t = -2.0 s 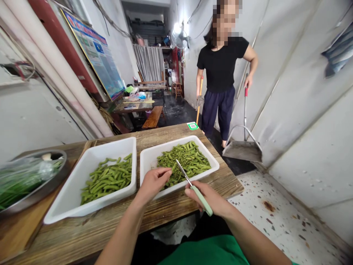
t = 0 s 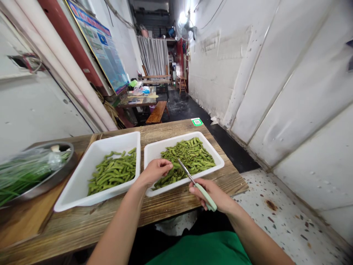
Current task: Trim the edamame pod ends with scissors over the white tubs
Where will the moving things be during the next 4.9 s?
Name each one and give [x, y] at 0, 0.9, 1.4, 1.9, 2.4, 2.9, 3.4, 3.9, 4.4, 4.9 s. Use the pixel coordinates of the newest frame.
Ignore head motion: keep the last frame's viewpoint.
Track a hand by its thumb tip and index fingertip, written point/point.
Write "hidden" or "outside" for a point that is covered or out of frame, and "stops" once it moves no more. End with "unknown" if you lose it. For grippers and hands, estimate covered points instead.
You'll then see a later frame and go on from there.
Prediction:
green edamame pod: hidden [175, 166] [176, 172] [168, 162] [178, 168] hidden hidden hidden hidden hidden
green edamame pod: hidden hidden hidden hidden hidden hidden hidden [180, 169] [171, 164] [182, 171]
left hand: [174, 165]/[173, 167] [178, 166]/[178, 168] [181, 170]/[178, 180] [173, 161]/[171, 159] [183, 169]/[180, 166] [146, 161]/[146, 159] [172, 169]/[174, 167] [182, 171]/[181, 170] [175, 161]/[172, 161] [185, 167]/[180, 168]
right hand: [189, 190]/[191, 191] [190, 193]/[191, 192] [189, 192]/[191, 195] [193, 183]/[189, 191] [189, 186]/[196, 194] [196, 184]/[191, 186] [194, 188]/[191, 190] [189, 191]/[190, 191] [191, 186]/[191, 191] [189, 187]/[194, 197]

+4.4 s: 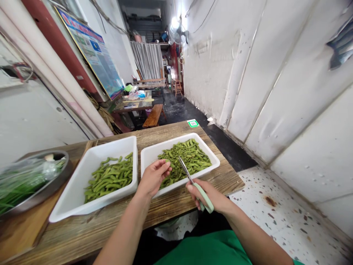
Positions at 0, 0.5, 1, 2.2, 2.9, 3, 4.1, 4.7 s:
green edamame pod: [168, 166] [179, 173] hidden hidden hidden hidden hidden hidden
green edamame pod: hidden hidden hidden [175, 170] [168, 166] [171, 167] hidden hidden
left hand: [172, 164]/[169, 163] [181, 169]/[176, 170] [134, 170]/[132, 164] [178, 172]/[176, 170] [175, 167]/[173, 166] [177, 167]/[175, 167] [160, 177]/[161, 184] [173, 174]/[173, 172]

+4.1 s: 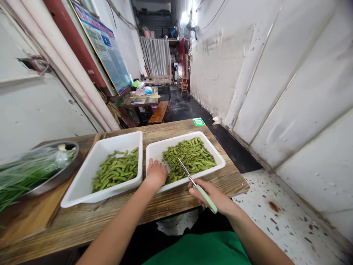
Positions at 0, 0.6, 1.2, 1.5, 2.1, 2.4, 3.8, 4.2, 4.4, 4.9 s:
scissors with pale green handles: [197, 186] [197, 185] [197, 184] [196, 184] [197, 181] [196, 182] [210, 140] [206, 136] stops
left hand: [163, 173]/[165, 179] [177, 170]/[178, 169] [180, 172]/[180, 172] [181, 172]/[181, 173] [178, 163]/[176, 162] [182, 165]/[180, 167] [151, 173]/[151, 169] [184, 150]/[185, 148] [194, 158]/[197, 150] [173, 154]/[174, 156]
right hand: [191, 191]/[191, 192] [190, 189]/[190, 192] [190, 188]/[191, 193] [189, 193]/[191, 191] [191, 182]/[191, 192] [189, 185]/[190, 190] [208, 143]/[208, 141] [206, 141]/[207, 137] stops

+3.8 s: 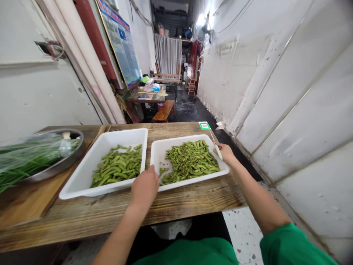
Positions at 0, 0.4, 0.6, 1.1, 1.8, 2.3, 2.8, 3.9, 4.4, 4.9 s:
scissors with pale green handles: [216, 146] [213, 142] [213, 142] [213, 144] [199, 156] [194, 154] [195, 155] [195, 160] [198, 155] [199, 156]
green edamame pod: hidden hidden hidden hidden hidden hidden hidden [177, 148] [180, 148] [184, 152]
left hand: [155, 174]/[154, 169] [190, 154]/[191, 152] [199, 163]/[203, 156] [178, 157]/[179, 158] [184, 149]/[183, 149] [181, 149]/[180, 152] [182, 149]/[182, 151] [181, 150]/[178, 150] [183, 150]/[182, 153] [185, 154]/[186, 157]
right hand: [214, 150]/[214, 147] [212, 147]/[214, 144] [213, 147]/[214, 144] [212, 148]/[214, 145] [196, 161]/[200, 158] [187, 159]/[196, 161] [189, 161]/[197, 162] [191, 166]/[196, 166] [191, 160]/[199, 163] [194, 162]/[202, 164]

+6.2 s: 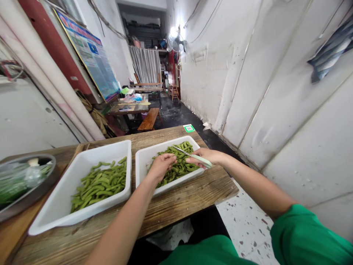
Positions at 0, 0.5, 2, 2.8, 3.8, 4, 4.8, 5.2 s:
scissors with pale green handles: [192, 156] [192, 161] [185, 164] [195, 158] [191, 170] [193, 166] stops
left hand: [177, 157]/[177, 157] [180, 159]/[179, 158] [172, 154]/[170, 160] [174, 170]/[177, 171] [180, 162]/[177, 165] [177, 160]/[173, 161] [174, 155]/[167, 161] [153, 160]/[154, 162]
right hand: [186, 163]/[195, 164] [187, 168]/[198, 169] [177, 164]/[181, 172] [189, 161]/[194, 167] [185, 176]/[195, 177] [187, 173]/[196, 174] [183, 170]/[195, 172] [188, 173]/[197, 172]

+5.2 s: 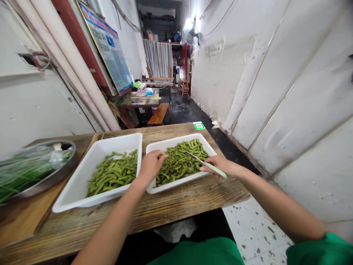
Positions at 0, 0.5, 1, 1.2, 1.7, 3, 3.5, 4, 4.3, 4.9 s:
scissors with pale green handles: [206, 164] [204, 165] [203, 164] [202, 165] [203, 167] [204, 168] [207, 167] [203, 168] [203, 168] [204, 173]
green edamame pod: hidden hidden [178, 157] [182, 155] [185, 157] [187, 162] hidden hidden hidden hidden
green edamame pod: hidden hidden hidden hidden hidden hidden hidden [179, 158] [182, 159] [186, 164]
left hand: [164, 155]/[164, 156] [167, 176]/[171, 178] [180, 157]/[181, 155] [185, 156]/[184, 154] [187, 158]/[186, 157] [190, 161]/[189, 167] [157, 165]/[155, 165] [183, 161]/[181, 162] [186, 160]/[184, 164] [189, 165]/[188, 169]
right hand: [199, 171]/[208, 171] [198, 172]/[204, 172] [197, 173]/[204, 172] [197, 173]/[200, 170] [199, 174]/[203, 172] [197, 175]/[206, 178] [203, 176]/[206, 173] [201, 178]/[203, 173] [199, 176]/[204, 174] [200, 180]/[206, 179]

